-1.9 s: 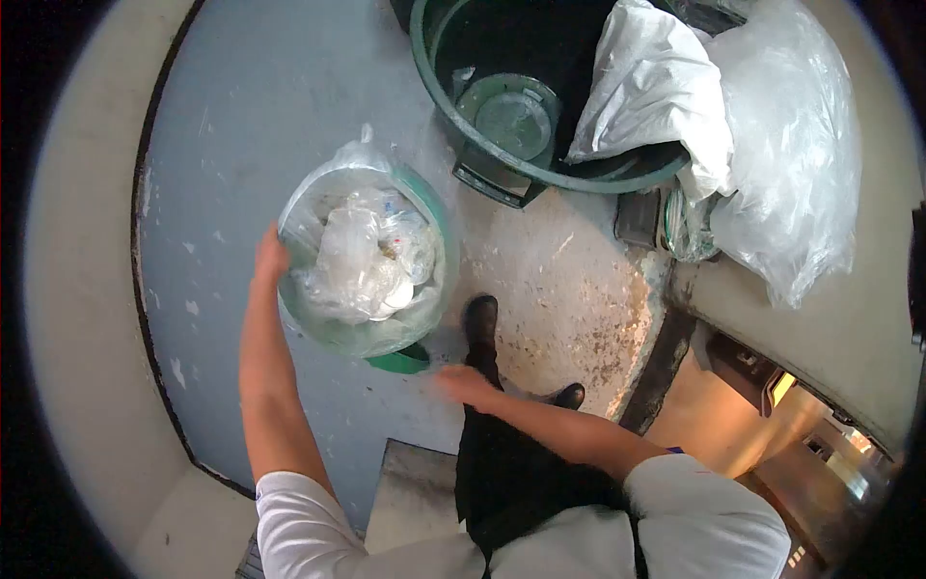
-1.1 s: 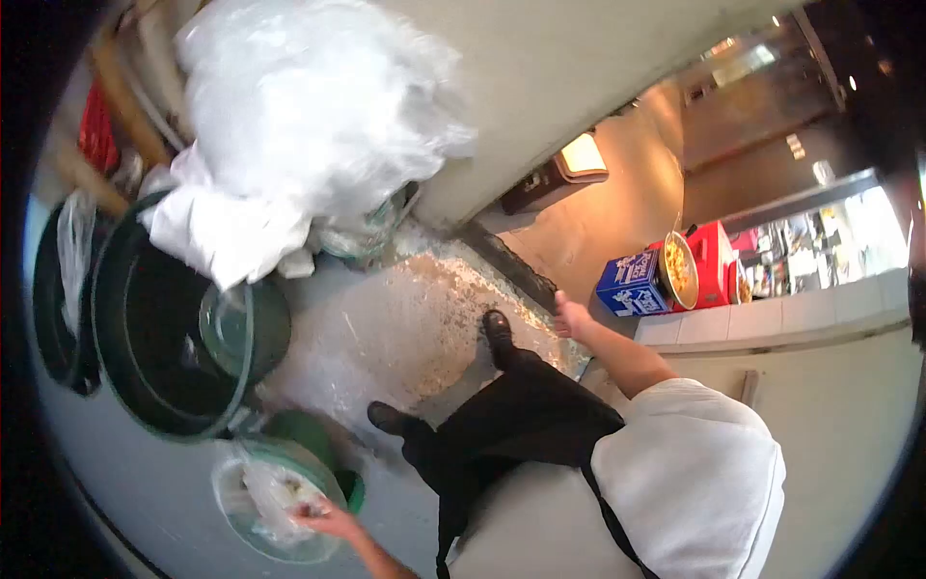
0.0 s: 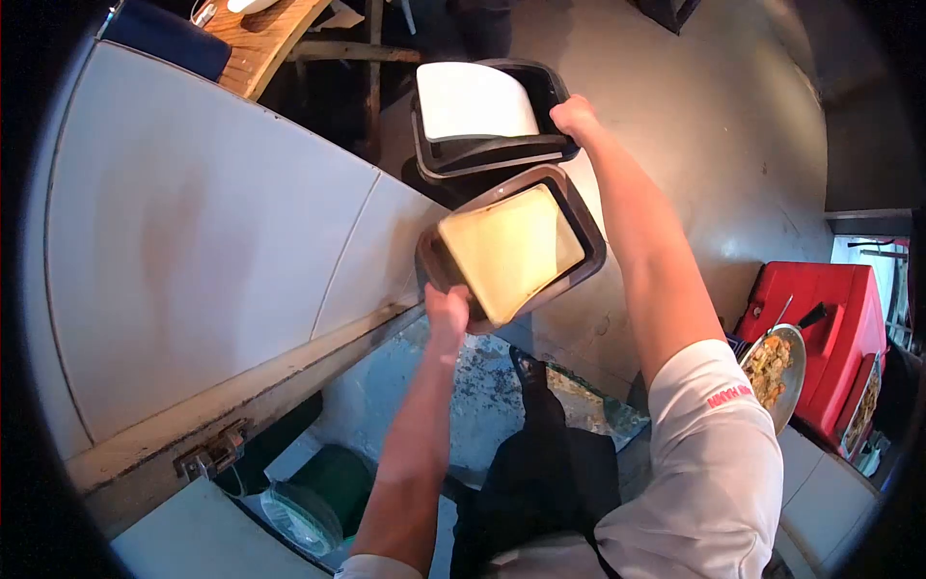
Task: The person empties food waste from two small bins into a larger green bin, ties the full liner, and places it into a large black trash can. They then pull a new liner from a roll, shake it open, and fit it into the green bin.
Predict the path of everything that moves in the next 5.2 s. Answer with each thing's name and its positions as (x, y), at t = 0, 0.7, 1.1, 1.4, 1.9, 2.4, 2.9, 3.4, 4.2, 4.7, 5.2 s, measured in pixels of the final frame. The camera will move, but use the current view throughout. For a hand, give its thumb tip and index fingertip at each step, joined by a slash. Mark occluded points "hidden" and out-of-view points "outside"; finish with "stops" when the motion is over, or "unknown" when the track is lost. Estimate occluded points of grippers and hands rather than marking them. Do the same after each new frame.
small brown bin: (499, 261) (427, 444) (390, 529) (397, 568) outside (317, 576) (271, 553) (242, 506) (235, 480) stops
small black bin: (485, 145) (547, 273) (510, 413) (457, 463) (393, 498) (370, 555) (383, 578) (336, 556) (272, 476) (262, 476) (264, 475)
yellow swing lid with brown frame: (512, 249) (406, 453) (365, 548) outside outside (301, 578) (252, 552) (228, 502) (230, 480) stops
white swing lid with black frame: (485, 110) (576, 232) (484, 399) (427, 469) (363, 500) (346, 565) outside (315, 562) (248, 484) (236, 489) (218, 490)
left hand: (462, 284)/(453, 271) (403, 490)/(396, 491) (389, 567)/(394, 569) outside outside outside (264, 559)/(264, 554) (233, 510)/(235, 506) (246, 493)/(248, 493) (239, 505)/(248, 505) (240, 496)/(244, 495)
right hand: (555, 112)/(565, 113) (599, 290)/(593, 286) (542, 409)/(539, 396) (477, 479)/(481, 468) (402, 512)/(415, 505) outside/(399, 576) outside (341, 574)/(349, 575) (265, 498)/(272, 495) (259, 505)/(260, 505) (238, 503)/(241, 505)

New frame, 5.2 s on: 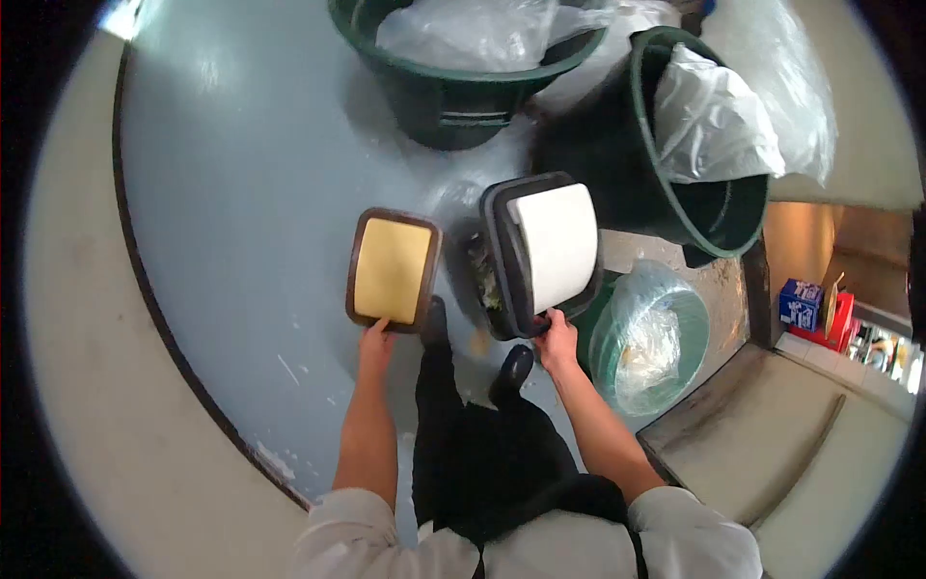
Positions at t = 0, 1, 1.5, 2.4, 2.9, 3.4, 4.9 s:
small brown bin: (399, 272) (391, 290) (390, 285) (387, 285) (382, 292) hidden (385, 279)
small black bin: (506, 272) (506, 272) (506, 272) (506, 272) (506, 272) (506, 272) (565, 357)
yellow swing lid with brown frame: (392, 271) (384, 288) (386, 292) (389, 294) (384, 301) (380, 285) (463, 184)
white swing lid with black frame: (550, 250) (504, 207) (472, 184) (426, 201) stops
lettuce scraps and paper waste: (486, 279) (486, 279) (486, 279) (486, 279) (486, 279) (486, 279) (587, 403)
left hand: (381, 318)/(381, 320) (365, 333)/(359, 332) (360, 332)/(348, 339) (359, 330)/(358, 330) (347, 331)/(346, 333) (323, 298)/(310, 290) (620, 483)/(616, 477)
right hand: (551, 308)/(543, 315) (558, 249)/(564, 259) (513, 191)/(530, 199) (383, 236)/(399, 236) (389, 248)/(406, 245) (415, 218)/(425, 221) (639, 455)/(618, 453)

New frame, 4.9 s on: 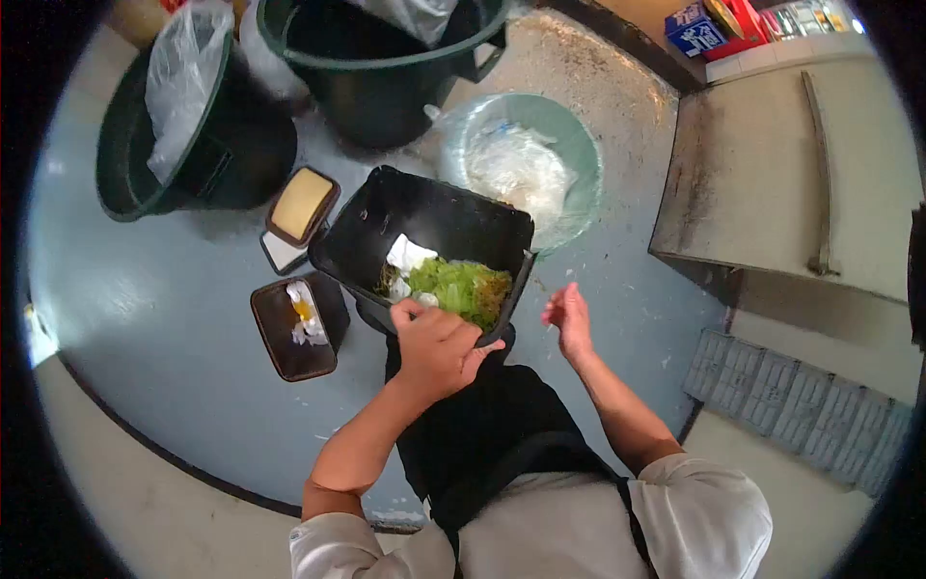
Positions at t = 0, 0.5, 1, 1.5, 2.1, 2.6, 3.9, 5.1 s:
small black bin: (425, 258) (575, 217) (543, 207) (531, 187) (525, 197) (533, 186) (626, 207) (681, 223)
lettuce scraps and paper waste: (449, 282) hidden hidden hidden hidden hidden (522, 184) (522, 184)
left hand: (495, 345)/(470, 343) (553, 109)/(554, 119) (486, 178)/(500, 185) (528, 127)/(503, 135) (523, 151)/(498, 157) (515, 153)/(534, 163) (643, 279)/(596, 251) (651, 285)/(672, 278)
right hand: (572, 285)/(553, 300) (674, 277)/(657, 270) (640, 153)/(644, 169) (592, 129)/(596, 138) (564, 147)/(567, 154) (585, 128)/(560, 143) (720, 210)/(686, 210) (748, 278)/(735, 264)

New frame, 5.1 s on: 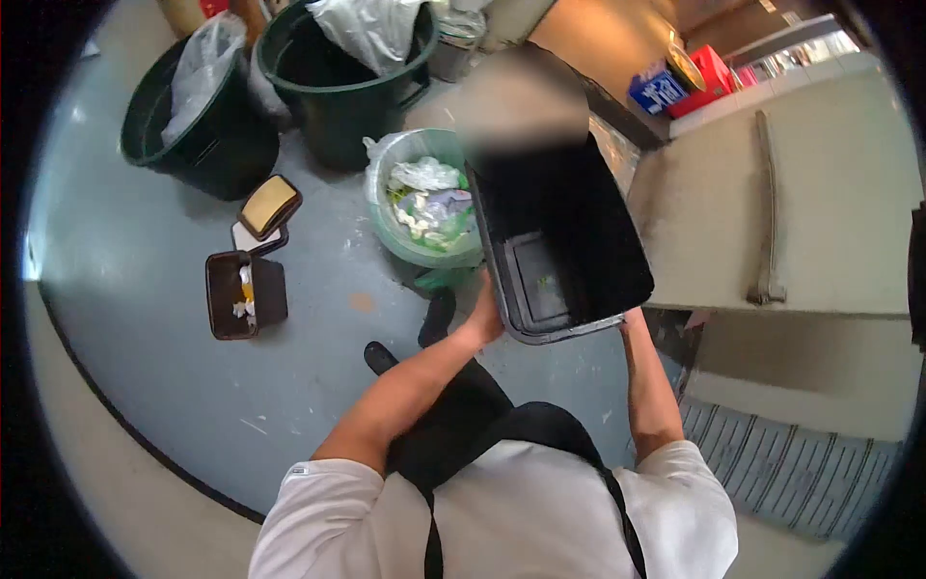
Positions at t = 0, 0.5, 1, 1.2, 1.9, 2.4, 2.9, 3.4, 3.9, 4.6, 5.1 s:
small brown bin: (246, 294) (246, 294) (246, 294) (246, 294) (246, 294) (218, 286) (323, 311) (478, 250) (473, 218) (439, 209) (449, 213)
small black bin: (557, 232) (348, 182) (266, 271) (306, 245) (315, 219) stops
white paper and plastic waste: (245, 297) (245, 297) (245, 297) (245, 297) (245, 297) (218, 283) hidden hidden hidden hidden hidden
left hand: (493, 270)/(525, 271) (235, 266)/(286, 233) (251, 310)/(245, 305) (286, 273)/(279, 269) (248, 324)/(235, 313) (219, 299)/(216, 297) (262, 375)/(252, 369) (442, 128)/(431, 140) (423, 159)/(420, 159) (432, 146)/(412, 147) (410, 148)/(422, 174)
right hand: (616, 274)/(607, 264) (446, 204)/(427, 180) (343, 239)/(341, 228) (391, 266)/(389, 265) (362, 298)/(373, 299) (411, 360)/(419, 358) (488, 344)/(464, 345) (549, 320)/(522, 311) (541, 212)/(535, 226) (480, 182)/(493, 187) (521, 190)/(497, 193)

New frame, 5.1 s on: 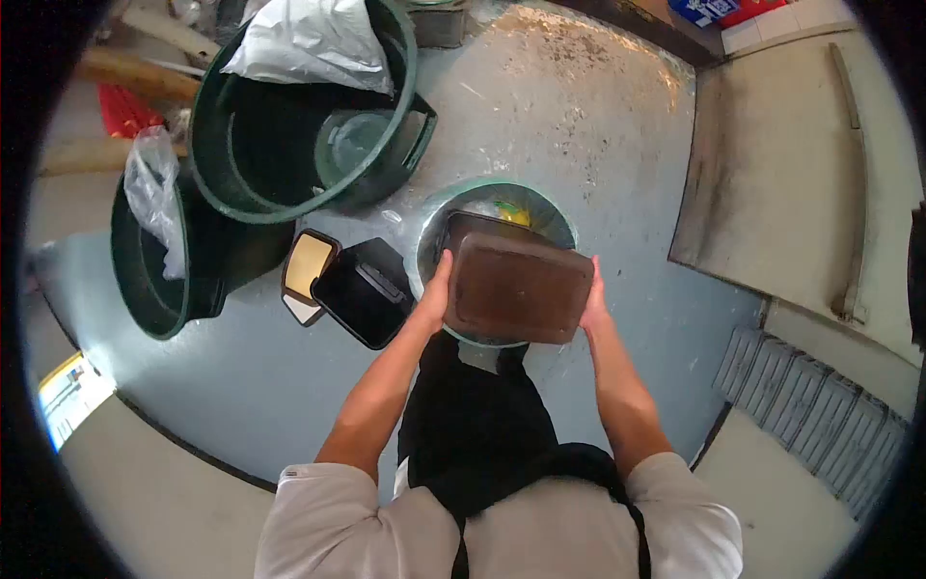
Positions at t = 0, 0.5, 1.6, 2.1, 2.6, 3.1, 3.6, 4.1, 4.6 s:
small brown bin: (515, 282) (545, 351) (548, 401) (536, 395) (491, 470) (501, 484) (521, 506) (491, 497) (494, 500)
left hand: (445, 254)/(470, 264) (467, 417)/(493, 376) (489, 463)/(502, 432) (443, 465)/(454, 431) (453, 538)/(428, 529) (462, 528)/(453, 532) (495, 548)/(482, 554) (457, 538)/(442, 544) (461, 538)/(449, 543)
right hand: (600, 257)/(568, 254) (643, 305)/(607, 289) (623, 435)/(593, 423) (601, 425)/(581, 407) (539, 432)/(528, 431) (469, 459)/(476, 441) (457, 404)/(455, 387) (451, 434)/(450, 423) (442, 443)/(439, 433)

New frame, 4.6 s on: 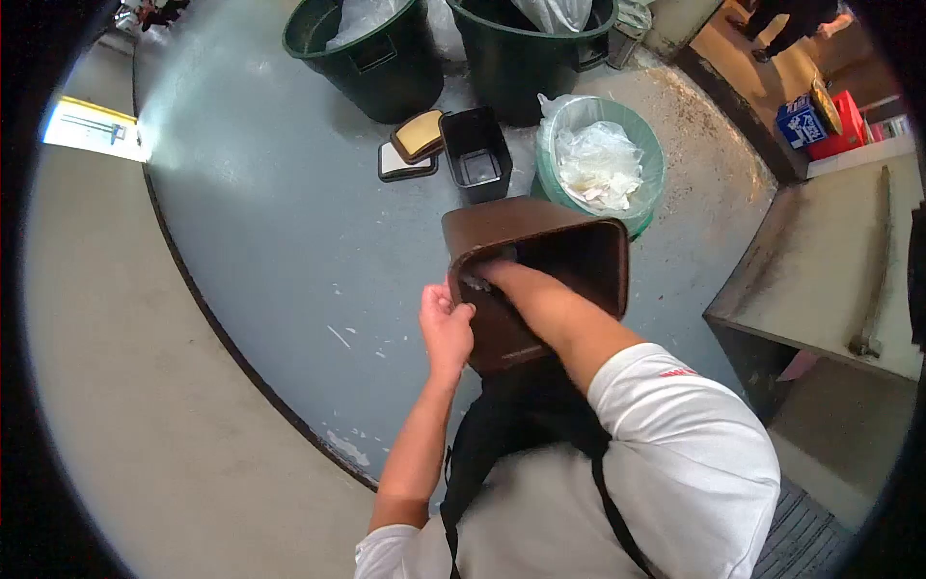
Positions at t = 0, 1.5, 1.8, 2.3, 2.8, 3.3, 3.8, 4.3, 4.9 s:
small brown bin: (537, 282) (456, 247) (410, 227) (398, 204) (402, 191) stops
left hand: (471, 305)/(454, 298) (414, 286)/(399, 286) (388, 270)/(377, 276) (394, 231)/(402, 229) (484, 188)/(497, 201) (517, 164)/(516, 180) (545, 106)/(549, 117) (544, 118)/(547, 120) (546, 120)/(536, 116)
right hand: (477, 269)/(477, 263) (642, 215)/(652, 203) (651, 209)/(658, 202) (657, 256)/(667, 253) (637, 220)/(644, 225) (679, 236)/(680, 243) (580, 87)/(581, 89) (553, 106)/(554, 108) (543, 112)/(549, 110)

